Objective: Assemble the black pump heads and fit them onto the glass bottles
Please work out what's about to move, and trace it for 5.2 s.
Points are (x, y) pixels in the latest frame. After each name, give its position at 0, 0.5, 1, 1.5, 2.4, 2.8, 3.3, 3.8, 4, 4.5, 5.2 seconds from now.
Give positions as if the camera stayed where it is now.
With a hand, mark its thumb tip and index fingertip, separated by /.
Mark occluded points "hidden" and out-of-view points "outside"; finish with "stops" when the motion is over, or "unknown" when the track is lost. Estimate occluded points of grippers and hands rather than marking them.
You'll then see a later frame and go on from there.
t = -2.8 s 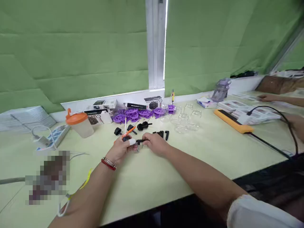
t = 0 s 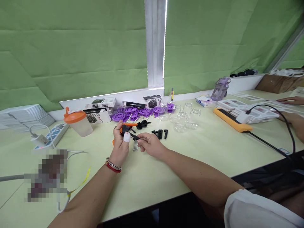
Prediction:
black pump head with orange lever: (125, 129) (127, 128) (128, 128) (130, 127) (132, 131) (133, 133) (132, 135) (129, 139) (128, 142) (133, 151) (136, 155)
black elbow spout: (136, 138) (136, 139) (139, 144) (141, 146) (140, 149) (140, 150) (139, 149) hidden hidden hidden hidden
left hand: (130, 132)/(124, 123) (143, 148)/(127, 123) (143, 151)/(125, 122) (145, 152)/(128, 120) (144, 152)/(134, 126) (146, 153)/(135, 126) (143, 151)/(134, 126) (139, 147)/(132, 131) (126, 133)/(129, 132) (134, 138)/(138, 141) (139, 141)/(141, 146)
right hand: (138, 141)/(136, 140) (135, 142)/(135, 141) (136, 142)/(134, 144) (137, 141)/(135, 146) (136, 142)/(134, 147) (135, 143)/(137, 148) (137, 142)/(136, 148) (141, 131)/(139, 138) (146, 130)/(146, 131) (142, 145)/(139, 146) (141, 142)/(140, 142)

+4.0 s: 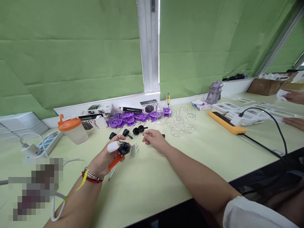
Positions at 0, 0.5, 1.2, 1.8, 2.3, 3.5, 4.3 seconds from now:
black pump head with orange lever: (124, 149) (129, 158) (133, 162) stops
left hand: (122, 140)/(125, 139) (130, 144)/(134, 147) (135, 148)/(138, 152) (135, 147)/(138, 155) (135, 148)/(137, 156) stops
right hand: (143, 135)/(143, 136) (139, 151)/(136, 152) (138, 148)/(137, 148) (132, 154)/(133, 153) (133, 156)/(134, 154) (134, 157)/(133, 154) (133, 162)/(134, 154)

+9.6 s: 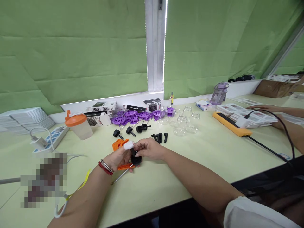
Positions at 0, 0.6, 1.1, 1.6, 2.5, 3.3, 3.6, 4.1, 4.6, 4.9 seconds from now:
black pump head with orange lever: (136, 159) (128, 136) (131, 132) (103, 126) (99, 135) stops
black elbow spout: hidden (116, 136) (123, 146) (116, 142) (108, 137) hidden hidden hidden hidden hidden
orange angled lever: (124, 141) (124, 141) (124, 141) (124, 141) (124, 141) (124, 141) (124, 141) (124, 141) (118, 147) (118, 148)
left hand: (134, 142)/(141, 154) (109, 131)/(127, 130) (130, 138)/(128, 133) (106, 136)/(106, 134) (113, 139)/(110, 138) (112, 136)/(113, 138) (116, 136)/(118, 136) (117, 135)/(120, 134) (116, 136)/(119, 134) (112, 135)/(114, 130)
right hand: (135, 157)/(136, 151) (134, 151)/(137, 153) (144, 137)/(145, 142) (145, 135)/(144, 133) (142, 140)/(141, 137) (140, 142)/(139, 139) (134, 150)/(131, 145) (121, 163)/(121, 154) (121, 165)/(124, 158) (122, 163)/(125, 157)

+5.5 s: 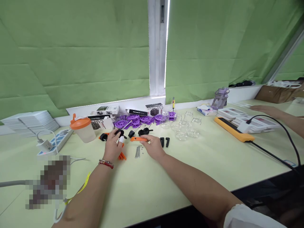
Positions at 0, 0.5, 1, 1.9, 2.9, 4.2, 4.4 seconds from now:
black pump head: (120, 133) (131, 134) (135, 136) (133, 137) (123, 139) stops
orange angled lever: (138, 139) (153, 124) (144, 130) (137, 133) (127, 134) stops
thin metal pin: (136, 152) (136, 152) (136, 152) (136, 152) hidden (131, 165) (131, 165)
left hand: (121, 138)/(123, 132) (127, 142)/(134, 133) (130, 144)/(139, 137) (130, 143)/(128, 128) (125, 136)/(123, 132) (128, 138)/(126, 132) (129, 139)/(127, 132)
right hand: (141, 141)/(139, 137) (157, 128)/(156, 127) (150, 133)/(148, 131) (145, 140)/(142, 137) (137, 160)/(137, 161) (131, 174)/(132, 176) (131, 174)/(132, 177)

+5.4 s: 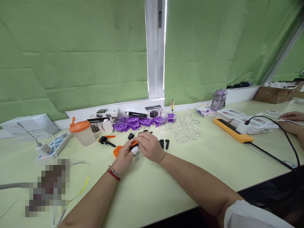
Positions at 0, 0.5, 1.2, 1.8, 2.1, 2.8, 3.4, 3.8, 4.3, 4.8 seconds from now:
black pump head: (134, 147) (140, 144) (143, 147) (143, 148) (144, 149) (138, 147) (135, 141) (136, 141) (133, 141) (130, 140)
orange angled lever: (135, 144) (143, 140) (146, 143) (146, 144) (147, 145) (138, 145) (138, 136) (137, 135) (134, 135) (130, 135)
thin metal pin: (139, 145) (144, 133) (141, 137) (141, 140) (142, 140) hidden hidden hidden hidden hidden
black elbow spout: (167, 144) (167, 144) (167, 144) (167, 144) (167, 144) (167, 144) (167, 144) (167, 144) (166, 140) (165, 137)
left hand: (138, 147)/(140, 139) (144, 145)/(143, 136) (147, 149)/(146, 137) (147, 149)/(148, 143) (149, 150)/(148, 140) (146, 149)/(145, 141) (135, 138)/(134, 139) (138, 141)/(138, 139) (138, 140)/(136, 140) (134, 138)/(133, 139)
right hand: (140, 141)/(134, 140) (147, 129)/(144, 129) (143, 133)/(142, 133) (143, 136)/(141, 135) (143, 137)/(142, 138) (140, 142)/(137, 146) (140, 146)/(143, 150) (142, 147)/(143, 151) (161, 137)/(162, 139) (167, 141)/(167, 139)

